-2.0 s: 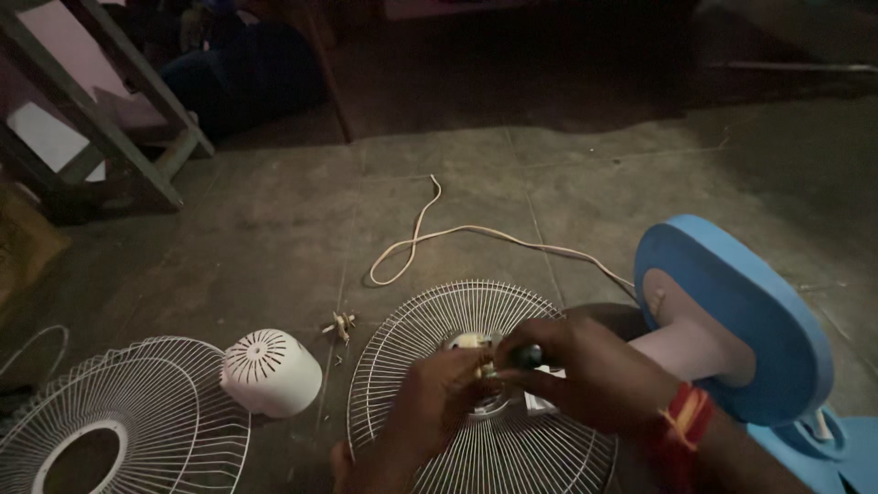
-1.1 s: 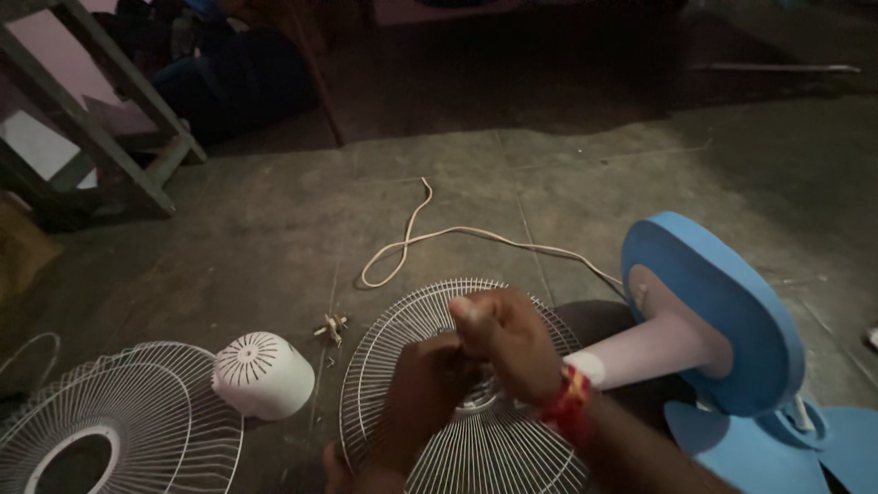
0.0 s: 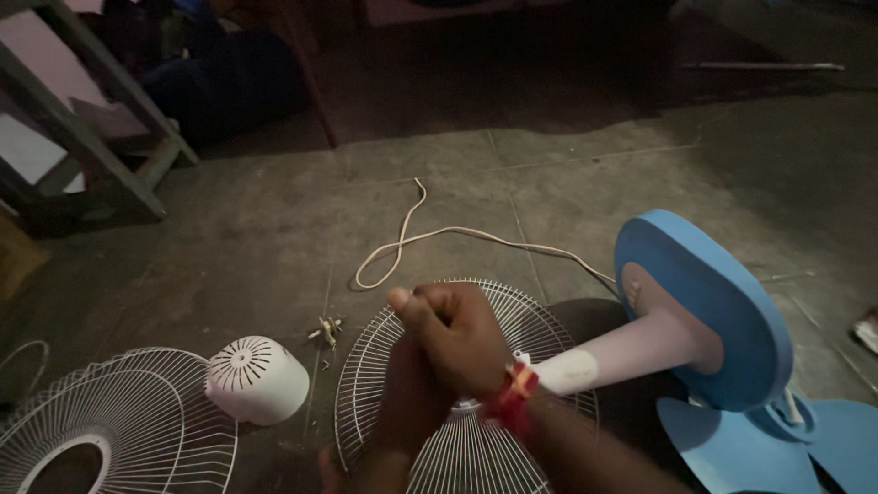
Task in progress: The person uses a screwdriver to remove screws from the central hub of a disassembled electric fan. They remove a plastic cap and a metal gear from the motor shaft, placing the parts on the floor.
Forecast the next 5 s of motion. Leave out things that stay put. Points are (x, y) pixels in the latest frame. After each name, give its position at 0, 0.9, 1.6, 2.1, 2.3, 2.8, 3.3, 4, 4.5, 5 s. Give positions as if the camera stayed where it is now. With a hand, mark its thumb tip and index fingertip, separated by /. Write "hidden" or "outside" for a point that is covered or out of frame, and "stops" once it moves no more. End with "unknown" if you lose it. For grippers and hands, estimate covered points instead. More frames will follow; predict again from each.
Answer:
green-handled screwdriver: hidden hidden hidden (462, 311) (461, 311) (474, 327) (468, 332) (474, 322) (533, 351) (505, 371)
left hand: (460, 340)/(461, 335) (459, 342)/(459, 331) (467, 348)/(462, 327) (454, 339)/(459, 330) (455, 331)/(451, 332) (465, 350)/(461, 335) (472, 353)/(472, 343) (467, 343)/(468, 333) (460, 378)/(434, 331) (453, 378)/(437, 354)
right hand: (401, 301)/(436, 342) (402, 285)/(432, 331) (440, 278)/(451, 319) (423, 298)/(439, 301) (447, 318)/(460, 288) (446, 350)/(443, 295) (442, 355)/(433, 306) (448, 336)/(443, 301) (501, 355)/(494, 356) (476, 378)/(476, 374)

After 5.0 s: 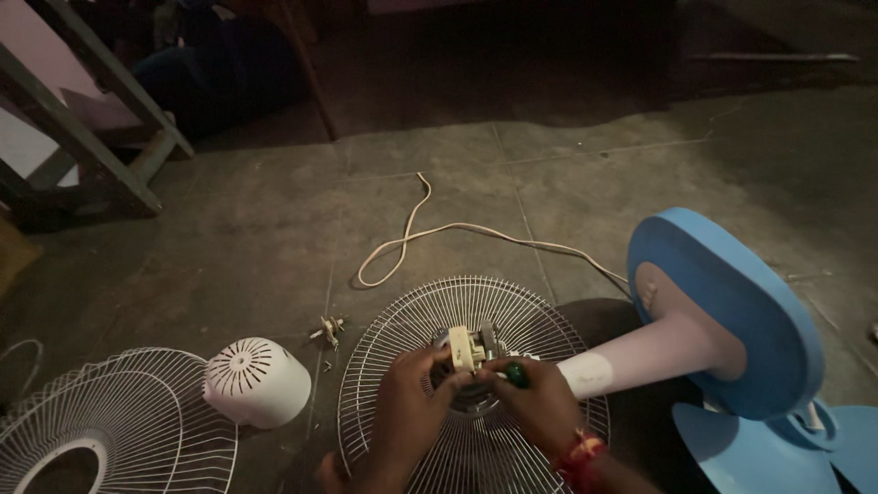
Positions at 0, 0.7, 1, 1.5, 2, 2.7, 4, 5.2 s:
green-handled screwdriver: (516, 373) (507, 373) (509, 372) (508, 368) (512, 368) (499, 379) (503, 381) (538, 338)
left hand: (463, 382)/(446, 356) (465, 375)/(459, 367) (457, 379)/(444, 365) (463, 376)/(454, 373) (461, 373)/(451, 371) (460, 376)/(453, 374) (459, 381)/(442, 373) (470, 383)/(441, 341)
right hand: (486, 381)/(486, 377) (481, 376)/(474, 381) (482, 379)/(481, 378) (484, 371)/(488, 391) (486, 374)/(481, 384) (478, 378)/(477, 362) (478, 386)/(480, 369) (509, 343)/(518, 337)

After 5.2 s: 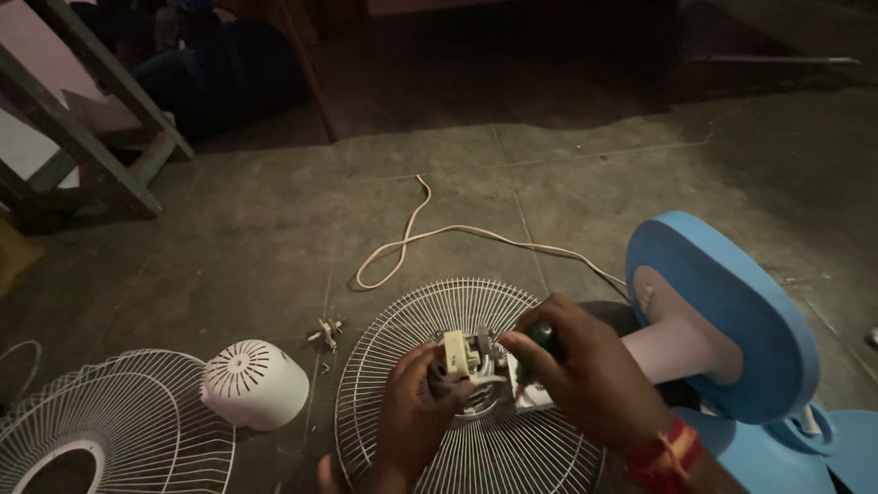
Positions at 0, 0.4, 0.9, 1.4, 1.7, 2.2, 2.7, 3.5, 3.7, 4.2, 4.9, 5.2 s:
green-handled screwdriver: (538, 340) (531, 341) (519, 348) (483, 345) (485, 359) (482, 359) (471, 360) (502, 350) (481, 351) (477, 351) (484, 368) (563, 310)
left hand: (470, 385)/(442, 343) (469, 390)/(438, 345) (471, 387)/(441, 346) (472, 364)/(483, 339) (483, 361)/(472, 345) (482, 377)/(467, 352) (466, 367)/(457, 348) (478, 374)/(476, 348) (462, 374)/(476, 358) (469, 376)/(485, 369) (465, 379)/(475, 370) (479, 382)/(446, 332)
right hand: (509, 345)/(518, 339) (504, 342)/(518, 331) (490, 353)/(497, 338) (490, 370)/(464, 315) (465, 382)/(453, 330) (462, 383)/(458, 336) (474, 396)/(460, 347) (478, 361)/(478, 332) (483, 379)/(463, 329) (481, 375)/(464, 328) (466, 392)/(453, 326) (535, 325)/(534, 304)

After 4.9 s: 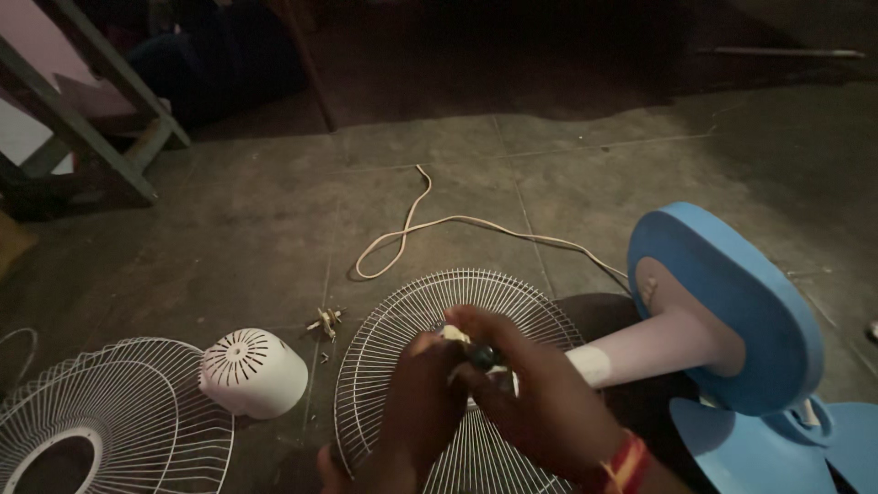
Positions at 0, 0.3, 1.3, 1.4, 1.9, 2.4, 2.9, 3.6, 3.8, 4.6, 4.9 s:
green-handled screwdriver: (480, 357) (562, 299) (501, 356) (499, 355) (500, 358) (494, 359) (486, 372) (496, 370) (495, 377) (501, 364) (500, 368)
left hand: (461, 368)/(471, 359) (475, 371)/(441, 321) (465, 364)/(442, 316) (460, 358)/(440, 310) (459, 358)/(447, 312) (458, 359)/(448, 308) (456, 369)/(453, 315) (450, 362)/(442, 312) (454, 360)/(441, 308) (423, 379)/(428, 357) (413, 377)/(423, 369)
right hand: (463, 382)/(450, 315) (533, 314)/(532, 293) (480, 361)/(479, 376) (477, 361)/(485, 378) (474, 363)/(477, 382) (471, 370)/(489, 388) (465, 385)/(477, 393) (487, 393)/(482, 379) (490, 397)/(485, 385) (497, 380)/(489, 370) (496, 386)/(488, 372)

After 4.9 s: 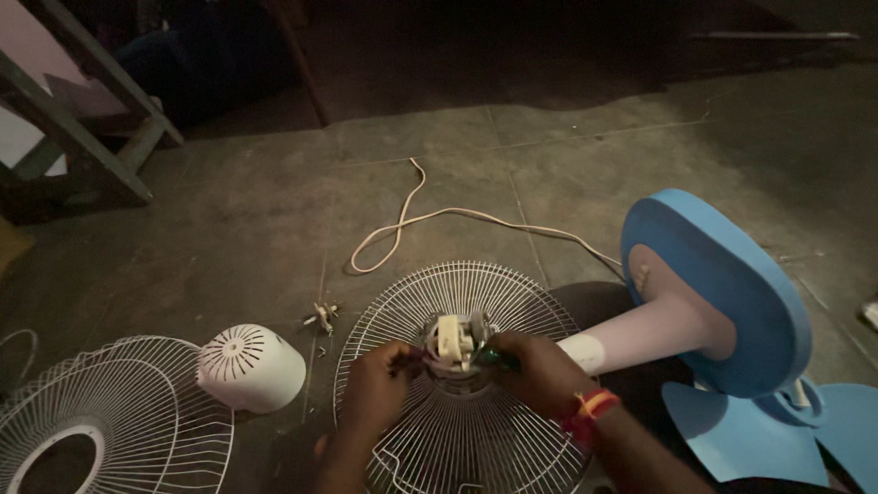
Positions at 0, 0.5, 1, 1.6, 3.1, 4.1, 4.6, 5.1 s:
green-handled screwdriver: (495, 358) (492, 368) (492, 362) (491, 361) (493, 356) (523, 302) (517, 320) (500, 329)
small grey connector with wires: (407, 362) (408, 347) (398, 320) (410, 334) (389, 316) hidden hidden hidden
left hand: (410, 368)/(420, 361) (411, 358)/(417, 345) (407, 360)/(412, 358) (409, 362)/(414, 355) (377, 326)/(397, 335) (452, 353)/(440, 315) stops
right hand: (491, 375)/(483, 361) (488, 388)/(485, 373) (486, 387)/(489, 375) (483, 386)/(488, 372) (475, 376)/(485, 370) (502, 316)/(504, 301) (491, 336)/(491, 309) (489, 356)/(480, 299)

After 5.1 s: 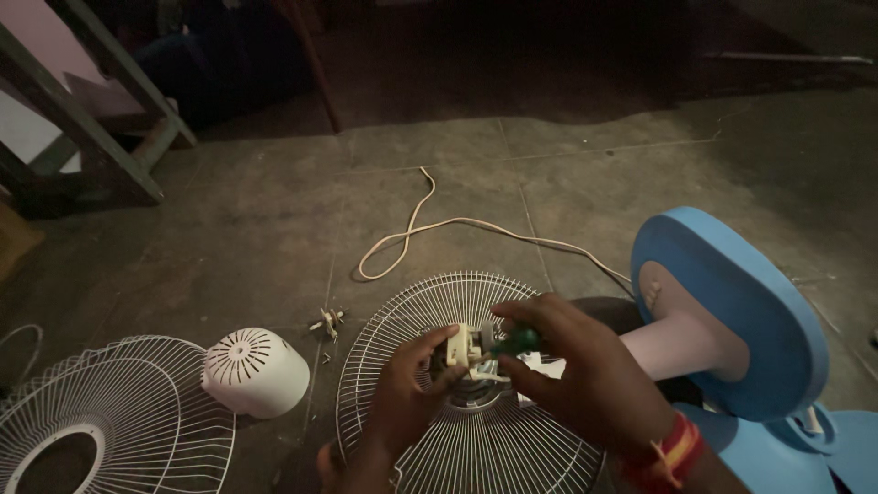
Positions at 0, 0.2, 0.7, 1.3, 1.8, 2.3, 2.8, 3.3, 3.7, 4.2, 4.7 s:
green-handled screwdriver: (516, 342) (503, 345) (486, 356) (482, 344) (479, 340) (480, 337) (479, 335) (477, 334) (482, 326) (521, 352) (502, 367)
left hand: (466, 367)/(454, 327) (466, 364)/(458, 324) (474, 357)/(476, 355) (465, 368)/(480, 353) (477, 361)/(484, 352) (476, 364)/(477, 342) (482, 367)/(479, 347) (479, 368)/(478, 336) (479, 378)/(469, 345) (467, 367)/(458, 317) (462, 367)/(460, 319)
right hand: (503, 369)/(495, 310) (509, 378)/(483, 311) (486, 393)/(460, 301) (471, 377)/(454, 302) (485, 371)/(464, 317) (481, 367)/(472, 314) (482, 362)/(471, 321) (474, 371)/(466, 314) (483, 352)/(472, 310) (502, 346)/(502, 373) (477, 380)/(480, 391)

